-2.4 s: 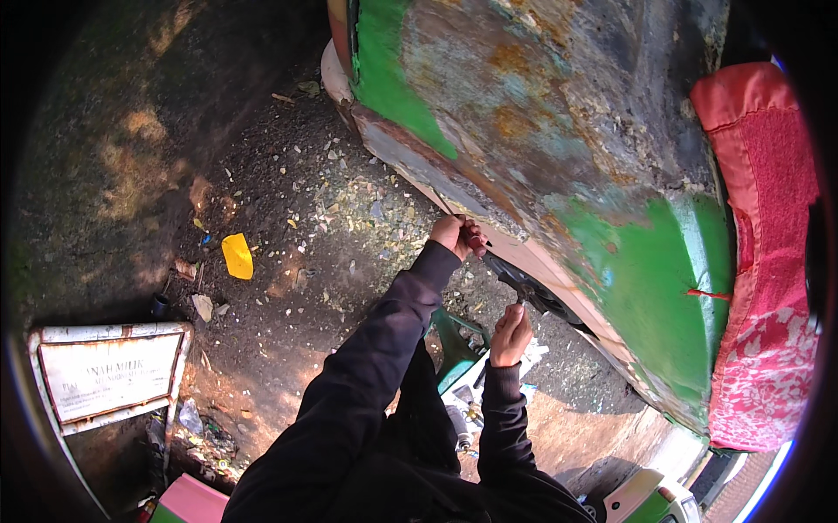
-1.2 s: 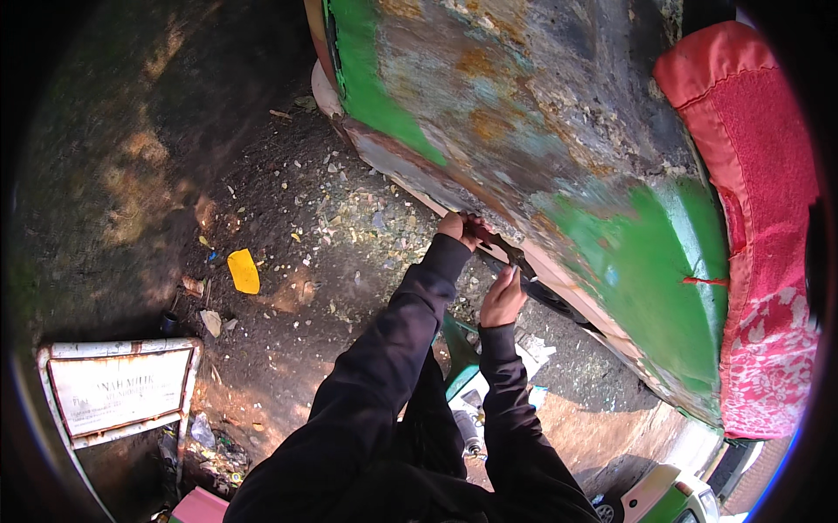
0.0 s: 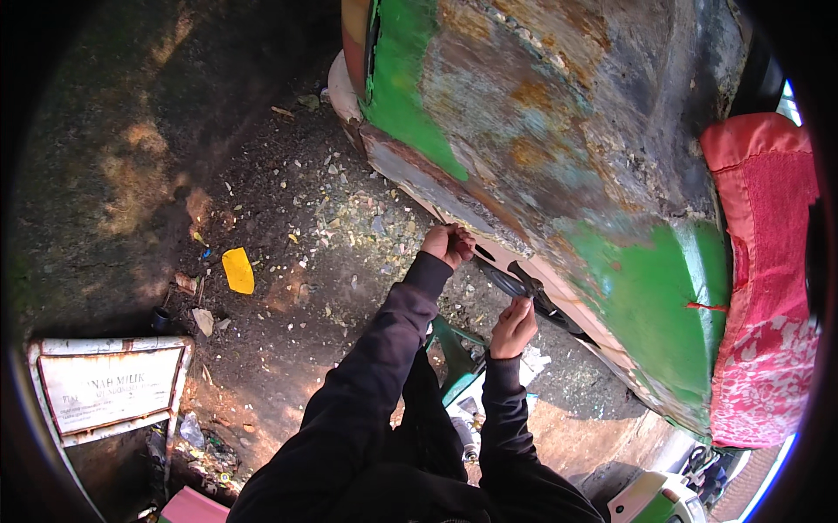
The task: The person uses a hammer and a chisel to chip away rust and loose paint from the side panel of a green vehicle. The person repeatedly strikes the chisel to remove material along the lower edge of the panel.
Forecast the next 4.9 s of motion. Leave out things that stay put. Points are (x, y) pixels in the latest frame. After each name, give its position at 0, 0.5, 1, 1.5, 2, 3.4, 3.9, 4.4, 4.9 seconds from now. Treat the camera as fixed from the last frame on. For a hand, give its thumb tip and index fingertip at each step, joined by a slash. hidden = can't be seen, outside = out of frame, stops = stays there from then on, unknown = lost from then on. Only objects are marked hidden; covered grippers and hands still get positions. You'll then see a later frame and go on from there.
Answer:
dark steel hammer with metal handle: (532, 286) (545, 305) (541, 300) (500, 262) (519, 272) (493, 276) (534, 302) (532, 316) (547, 299)
thin metal chisel: (452, 229) (457, 226) (463, 222) (441, 225) (440, 224) (461, 227) (448, 231) (477, 263) (480, 249)
left hand: (458, 223)/(457, 228) (462, 219)/(461, 225) (459, 211)/(461, 218) (443, 220)/(446, 224) (450, 222)/(448, 226) (453, 219)/(456, 224) (461, 232)/(460, 238) (490, 259)/(487, 266) (486, 249)/(490, 255)
right hand: (529, 299)/(510, 310) (529, 307)/(509, 311) (522, 290)/(507, 300) (502, 272)/(499, 277) (515, 285)/(503, 295) (499, 291)/(488, 297) (527, 312)/(507, 318) (534, 327)/(514, 338) (550, 315)/(533, 326)

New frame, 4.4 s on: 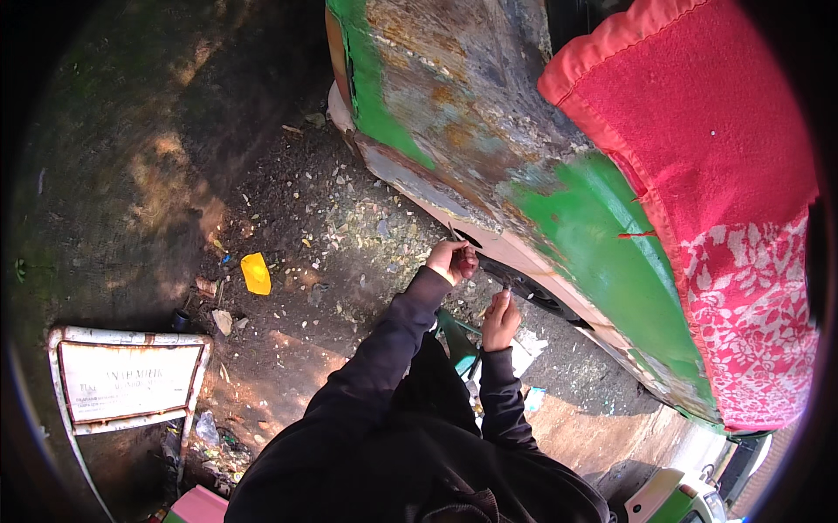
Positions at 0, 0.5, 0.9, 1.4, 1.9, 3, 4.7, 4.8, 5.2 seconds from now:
dark steel hammer with metal handle: (507, 282) (519, 266) (502, 268) (462, 293) (460, 303) (447, 314) (479, 299) (478, 292) (477, 268)
thin metal chisel: (457, 241) (459, 229) (450, 227) (451, 230) (452, 228) (449, 229) (454, 226) (455, 226) (459, 219)
left hand: (468, 237)/(465, 243) (465, 229)/(468, 234) (449, 227)/(461, 228) (454, 226)/(462, 226) (448, 227)/(454, 229) (448, 228)/(454, 229) (454, 219)/(457, 224) (455, 219)/(458, 224) (462, 214)/(462, 216)
right hand: (508, 291)/(493, 304) (521, 279)/(509, 292) (504, 281)/(501, 288) (468, 300)/(478, 300) (466, 309)/(477, 308) (452, 316)/(467, 312) (478, 294)/(487, 289) (479, 294)/(488, 288) (484, 278)/(493, 263)

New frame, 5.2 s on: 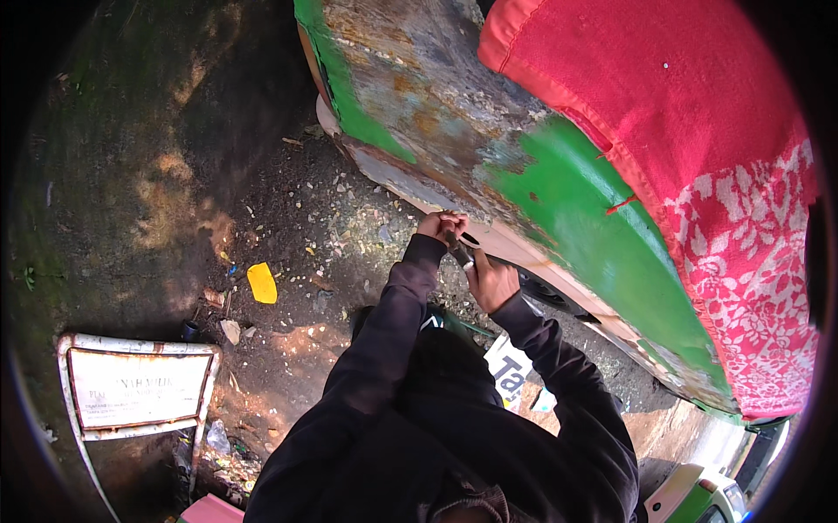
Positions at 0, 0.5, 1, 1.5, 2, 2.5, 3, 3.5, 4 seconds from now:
dark steel hammer with metal handle: (463, 259) (475, 261) (486, 266) (460, 287) (440, 291) (433, 306) (433, 295) (438, 285) (441, 286)
left hand: (450, 210)/(450, 211) (447, 206)/(444, 208) (440, 227)/(445, 227) (441, 229)/(444, 230) (443, 222)/(439, 226) (439, 221)/(439, 222) (444, 223)/(444, 225) stops
right hand: (472, 269)/(479, 253) (468, 266)/(477, 257) (477, 273)/(488, 269) (459, 298)/(466, 296) (448, 298)/(463, 295) (440, 311)/(455, 305) (441, 306)/(454, 303) (443, 298)/(459, 294) (446, 295)/(461, 289)

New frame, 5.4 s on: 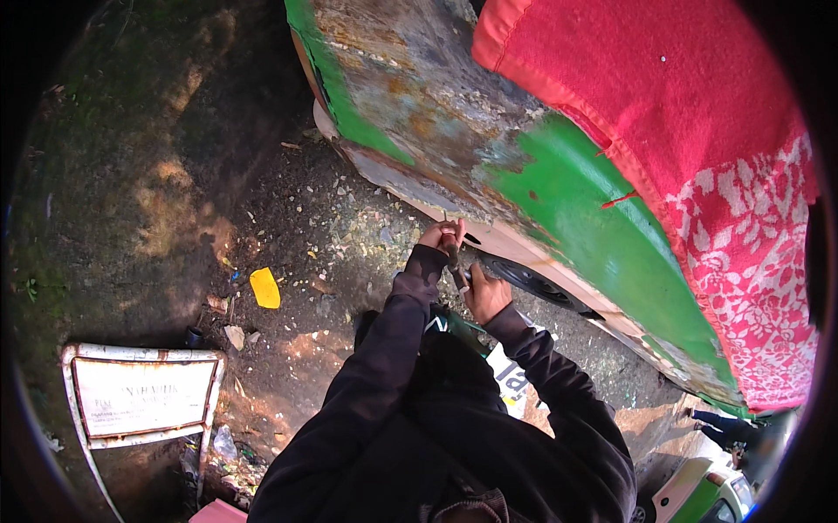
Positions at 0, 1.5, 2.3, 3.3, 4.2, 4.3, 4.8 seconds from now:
dark steel hammer with metal handle: (458, 273) (425, 282) (440, 279) (462, 266) (466, 270) (468, 271) (469, 246)
left hand: (451, 222)/(445, 224) (436, 223)/(433, 225) (442, 217)/(436, 222) (443, 239)/(443, 240) (456, 231)/(448, 237) (458, 229)/(449, 235) (458, 213)/(452, 219)
right hand: (463, 283)/(474, 276) (434, 296)/(442, 286) (446, 285)/(451, 279) (468, 280)/(471, 271) (468, 280)/(471, 275) (468, 281)/(473, 270) (476, 260)/(479, 253)

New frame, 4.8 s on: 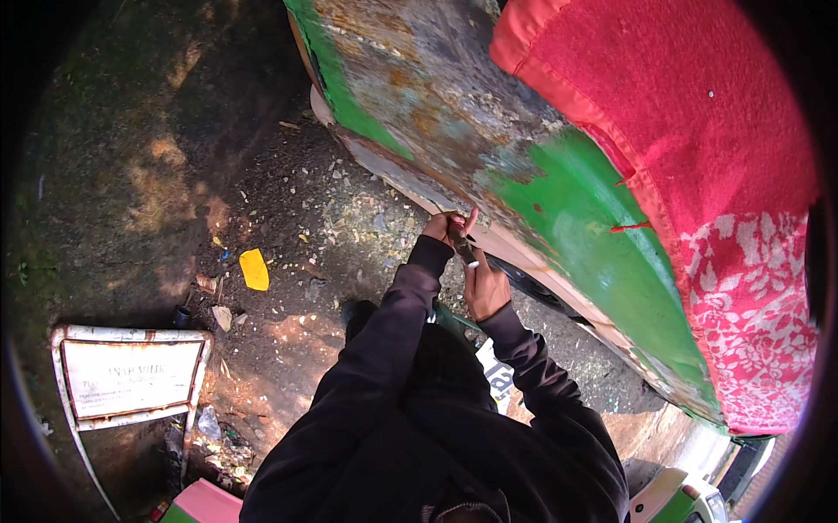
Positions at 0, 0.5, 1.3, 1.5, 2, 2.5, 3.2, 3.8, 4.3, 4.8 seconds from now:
dark steel hammer with metal handle: (465, 250) (507, 254) (490, 256) (479, 257) (481, 253) (469, 258) (477, 261) (472, 261) (489, 248) (471, 247)
thin metal chisel: (453, 217) (461, 214) (434, 220) (434, 216) (439, 213) (425, 221) (425, 229) (434, 217) (453, 209) (450, 211)
left hand: (456, 211)/(449, 217) (460, 211)/(458, 212) (444, 222)/(437, 227) (442, 219)/(433, 225) (448, 212)/(443, 215) (425, 230)/(422, 233) (428, 231)/(422, 235) (445, 217)/(438, 223) (454, 209)/(448, 211) (452, 207)/(446, 211)
right hand: (471, 265)/(475, 259) (492, 267)/(496, 256) (486, 269)/(483, 274) (476, 269)/(477, 266) (473, 267)/(477, 256) (461, 264)/(468, 256) (469, 268)/(475, 281) (464, 271)/(470, 277) (481, 263)/(485, 248) (471, 259)/(476, 249)

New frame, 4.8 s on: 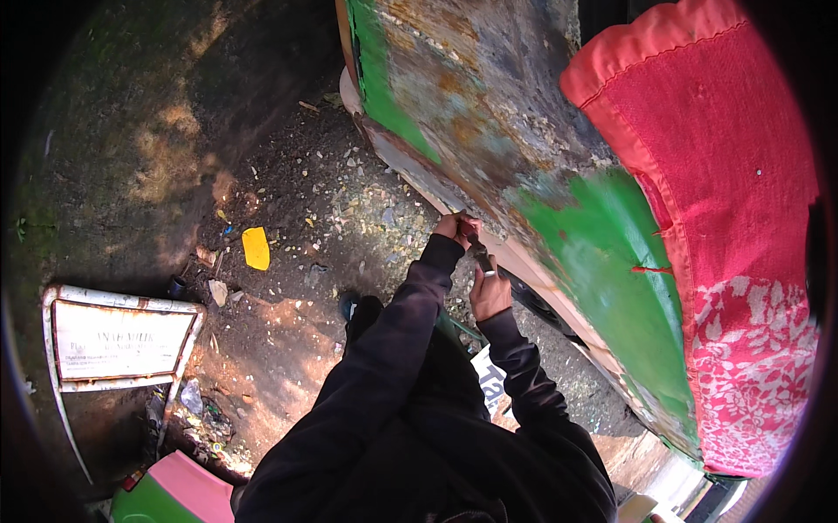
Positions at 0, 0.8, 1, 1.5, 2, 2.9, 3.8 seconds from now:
dark steel hammer with metal handle: (482, 258) (499, 261) (511, 262) (508, 270) (508, 275) (504, 270) (498, 271)
thin metal chisel: (463, 217) (436, 221) (440, 223) (432, 219) (429, 227) (443, 218) (445, 221)
left hand: (466, 213)/(460, 217) (433, 224)/(436, 222) (436, 226)/(444, 225) (425, 220)/(430, 222) (425, 231)/(426, 234) (447, 217)/(451, 224) (449, 221)/(450, 227)
right hand: (480, 270)/(486, 260) (493, 274)/(493, 282) (508, 277)/(502, 287) (504, 283)/(498, 287) (509, 285)/(502, 297) (504, 281)/(499, 295) (497, 283)/(489, 297)

